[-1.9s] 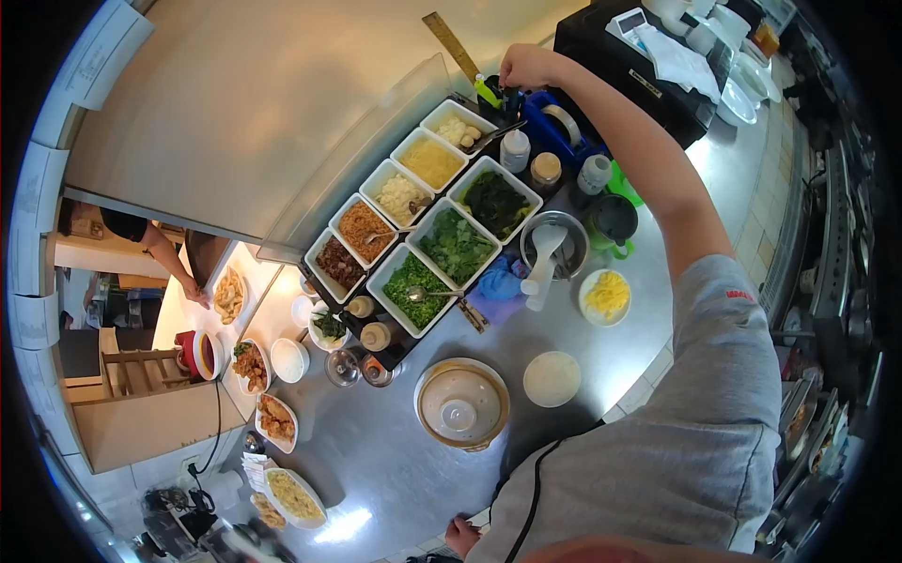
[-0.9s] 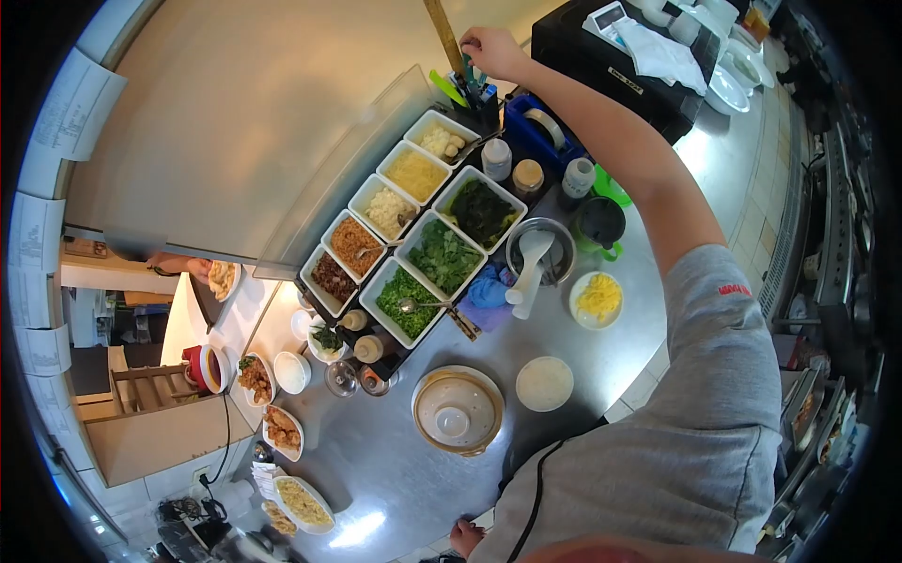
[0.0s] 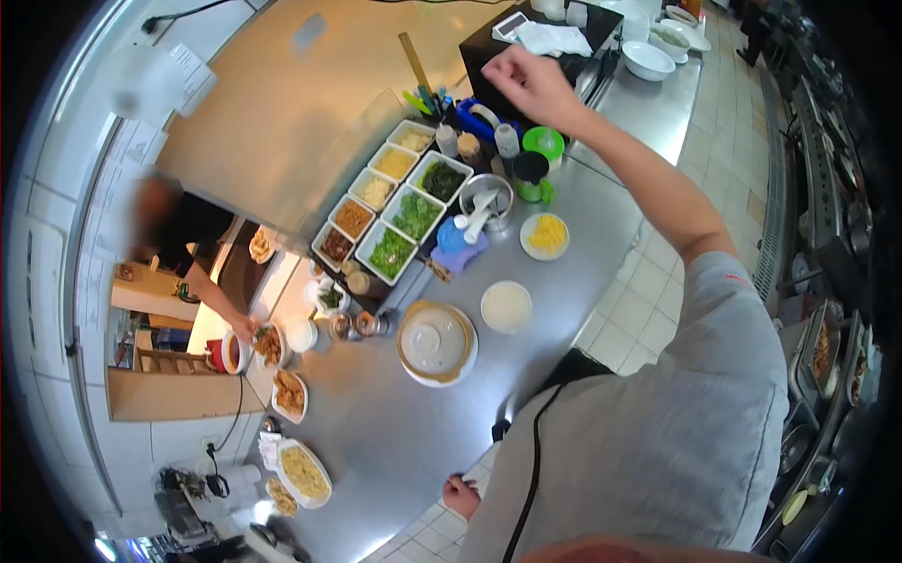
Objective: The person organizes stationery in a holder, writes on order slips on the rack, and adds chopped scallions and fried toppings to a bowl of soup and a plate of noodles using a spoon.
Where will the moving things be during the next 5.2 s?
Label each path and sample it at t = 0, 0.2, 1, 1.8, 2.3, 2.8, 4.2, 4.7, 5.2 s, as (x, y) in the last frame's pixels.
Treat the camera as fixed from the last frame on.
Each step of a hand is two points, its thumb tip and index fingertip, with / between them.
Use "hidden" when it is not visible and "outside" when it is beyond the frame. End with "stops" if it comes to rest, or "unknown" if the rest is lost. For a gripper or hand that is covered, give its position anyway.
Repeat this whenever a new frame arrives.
left hand: (452, 474)/(463, 476) (453, 475)/(465, 478) (557, 433)/(547, 434) (454, 83)/(426, 70) (435, 85)/(429, 80) (448, 75)/(441, 70) (460, 93)/(454, 83) (435, 85)/(422, 87) (430, 85)/(427, 83)
right hand: (493, 75)/(511, 74) (592, 60)/(589, 51) (598, 104)/(586, 91) (596, 182)/(592, 176) (596, 184)/(591, 175) (592, 183)/(588, 175) stops

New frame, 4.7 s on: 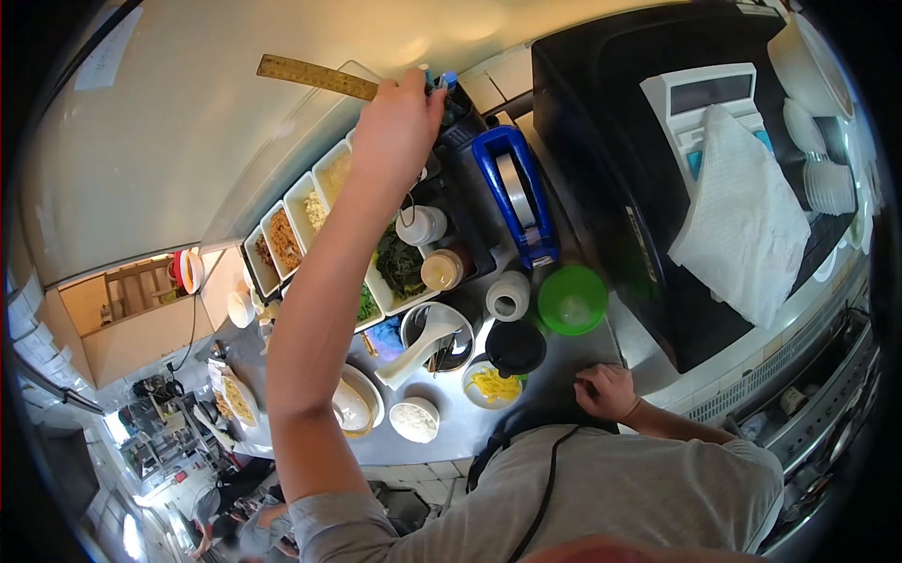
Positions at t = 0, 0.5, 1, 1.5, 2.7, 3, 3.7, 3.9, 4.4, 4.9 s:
black pen holder with pens and ruler: (454, 118) (454, 118) (454, 118) (454, 118) (461, 118) (456, 97) stops
left hand: (440, 94)/(411, 89) (417, 110)/(419, 89) (420, 97)/(435, 69) (399, 111)/(396, 93) (443, 140)/(432, 97) (433, 104)/(418, 88) (388, 81)/(384, 75) (390, 78)/(377, 70) (418, 92)/(403, 91) (459, 126)/(434, 118)

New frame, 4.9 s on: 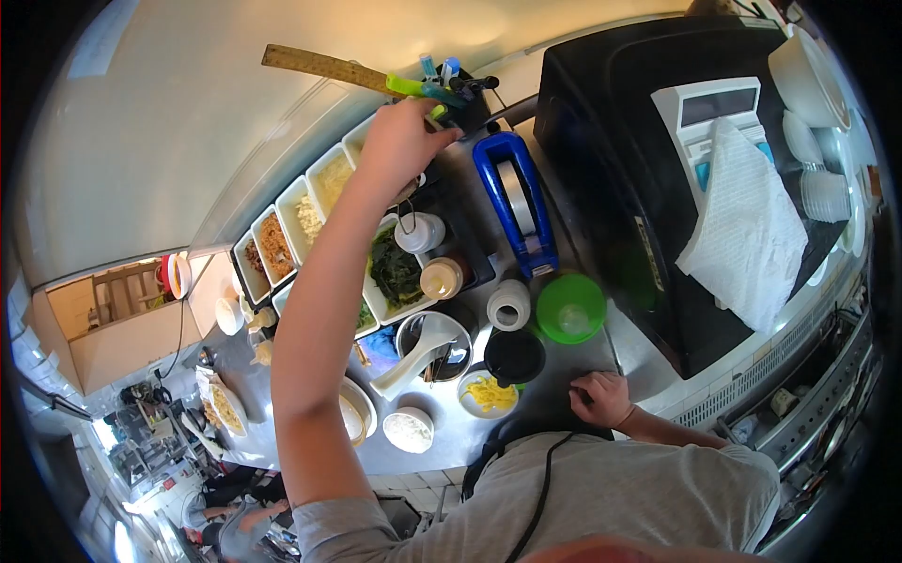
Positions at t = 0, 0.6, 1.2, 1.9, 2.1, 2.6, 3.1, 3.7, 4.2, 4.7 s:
black pen holder with pens and ruler: (461, 108) (460, 99) (562, 516) (608, 519) (611, 530) (601, 545) (607, 544) (596, 543) (594, 549) (588, 545)
left hand: (460, 132)/(435, 123) (444, 126)/(434, 111) (526, 487)/(529, 483) (567, 519)/(587, 516) (566, 512)/(586, 513) (568, 524)/(579, 522) (558, 516)/(566, 521) (568, 525)/(577, 527) (564, 520)/(575, 525) (558, 515)/(566, 518)
right hand: (574, 393)/(577, 385) (577, 394)/(580, 386) (594, 430)/(609, 417) (581, 535)/(629, 528) (585, 540)/(635, 545) (576, 553)/(623, 559) (564, 559)/outside (597, 539)/(616, 542) (598, 551)/(611, 556) (589, 543)/(604, 545)

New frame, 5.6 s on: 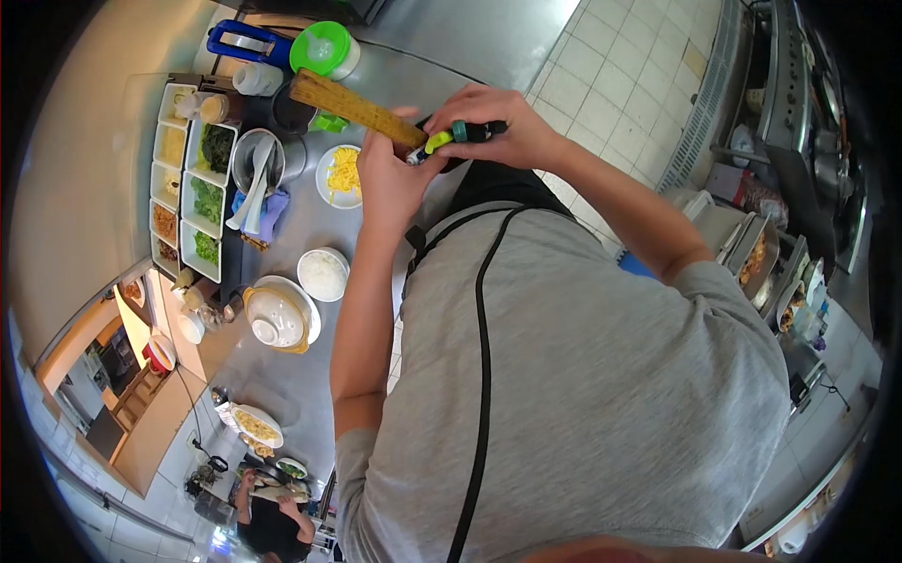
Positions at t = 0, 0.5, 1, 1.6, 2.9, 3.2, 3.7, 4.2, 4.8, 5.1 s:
black pen holder with pens and ruler: (440, 141) (448, 131) (449, 126) (452, 126) (438, 143) (438, 140) (439, 143) (433, 144) stops
left hand: (446, 145)/(412, 123) (439, 157)/(416, 140) (425, 159)/(397, 138) (435, 162)/(418, 140) (433, 150)/(418, 139) (425, 158)/(407, 151) (425, 153)/(412, 141) (428, 159)/(410, 139) (418, 153)/(383, 125) (415, 155)/(381, 127)
right hand: (451, 154)/(438, 131) (470, 114)/(466, 98) (477, 103)/(474, 85) (475, 104)/(468, 83) (445, 117)/(445, 100) (439, 112)/(443, 95) (435, 123)/(429, 103) (429, 145)/(431, 111) (462, 118)/(443, 95) (454, 113)/(441, 99)

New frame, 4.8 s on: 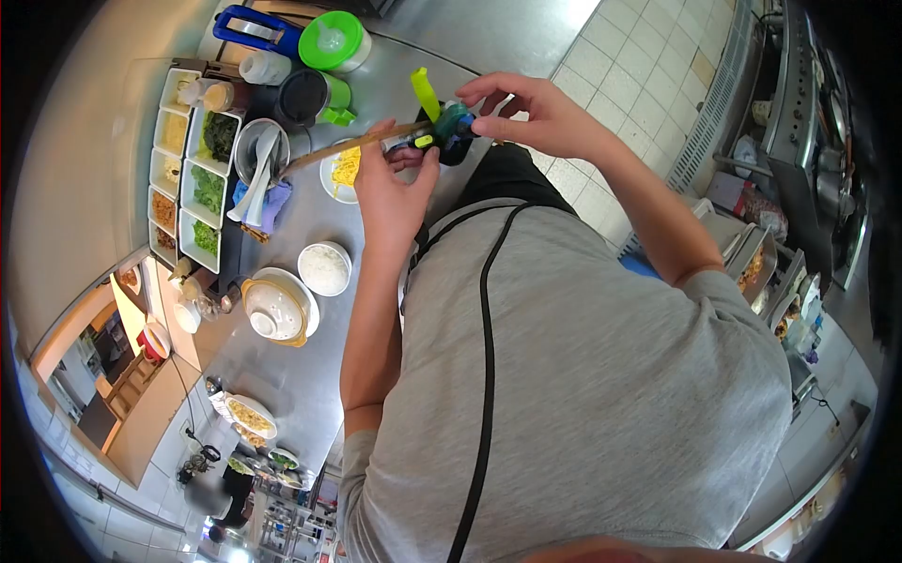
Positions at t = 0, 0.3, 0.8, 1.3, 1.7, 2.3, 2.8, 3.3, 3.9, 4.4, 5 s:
black pen holder with pens and ruler: (447, 137) (446, 139) (440, 142) (443, 137) (440, 134) (439, 137) (437, 137) (437, 135) (430, 136) (422, 145) (429, 145)
left hand: (430, 153)/(395, 122) (427, 155)/(392, 124) (462, 149)/(384, 105) (432, 154)/(393, 113) (437, 144)/(390, 109) (429, 150)/(390, 120) (426, 144)/(390, 118) (427, 138)/(394, 120) (430, 133)/(402, 123) (449, 171)/(363, 119) (456, 163)/(386, 113)
right hand: (479, 122)/(459, 95) (470, 115)/(456, 99) (461, 95)/(440, 97) (466, 116)/(448, 94) (447, 108)/(435, 91) (437, 100)/(426, 89) (454, 97)/(430, 90) (454, 98)/(431, 89) (452, 114)/(435, 100) (462, 98)/(444, 83) (452, 109)/(448, 102)

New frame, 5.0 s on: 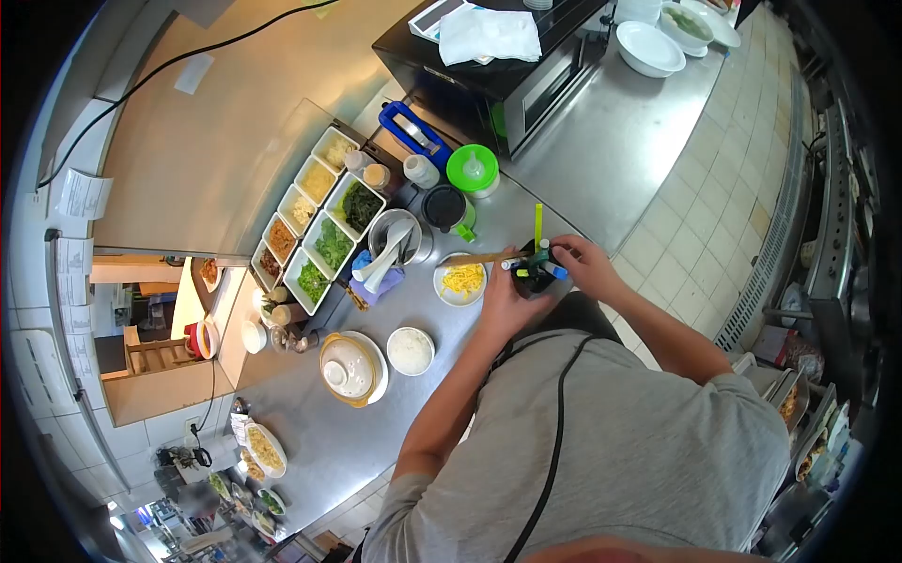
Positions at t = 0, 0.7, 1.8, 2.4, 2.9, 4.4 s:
black pen holder with pens and ruler: (533, 274) (358, 121) (366, 106) (377, 107) (377, 107) hidden
left hand: (548, 293)/(510, 242) (364, 126)/(340, 120) (371, 113)/(358, 110) (371, 138)/(365, 145) (537, 330)/(519, 327) outside
right hand: (555, 251)/(551, 245) (560, 206)/(565, 204) (560, 212)/(567, 207) (567, 213)/(568, 212) (620, 312)/(618, 306) (656, 137)/(659, 133)

